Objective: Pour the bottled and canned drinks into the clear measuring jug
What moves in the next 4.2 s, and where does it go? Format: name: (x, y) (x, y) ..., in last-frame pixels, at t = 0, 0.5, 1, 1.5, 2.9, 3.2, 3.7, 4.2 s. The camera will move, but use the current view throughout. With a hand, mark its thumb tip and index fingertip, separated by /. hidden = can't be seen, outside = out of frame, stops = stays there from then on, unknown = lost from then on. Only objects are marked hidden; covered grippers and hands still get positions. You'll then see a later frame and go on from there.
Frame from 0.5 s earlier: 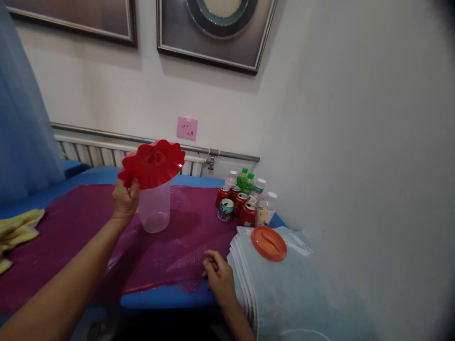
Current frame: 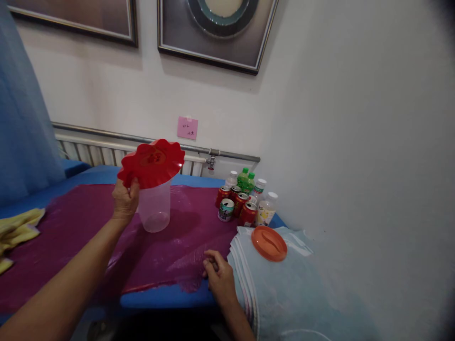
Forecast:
red scalloped plastic plate: (152, 163) (153, 163) (160, 161) (159, 158) hidden (182, 155) (196, 171) (215, 193)
left hand: (134, 179)/(129, 170) (136, 178)/(130, 171) (141, 178)/(137, 169) (143, 176)/(135, 167) unknown
right hand: (204, 259)/(202, 255) (205, 259)/(202, 254) (204, 260)/(202, 255) (202, 262)/(199, 255) (171, 251)/(169, 238) (186, 255)/(181, 240) (196, 238)/(194, 221) (218, 237)/(221, 222)

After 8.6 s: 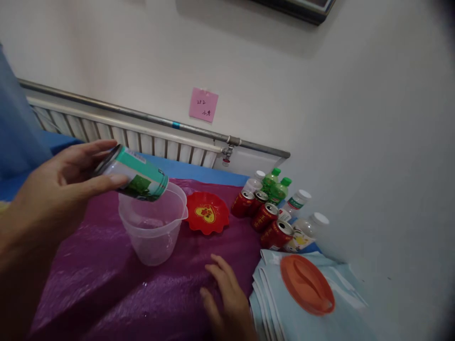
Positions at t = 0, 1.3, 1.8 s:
left hand: (132, 170)/(116, 139) (146, 168)/(135, 146) (144, 164)/(133, 145)
right hand: (212, 288)/(205, 266) (208, 290)/(202, 278) (207, 289)/(202, 278)

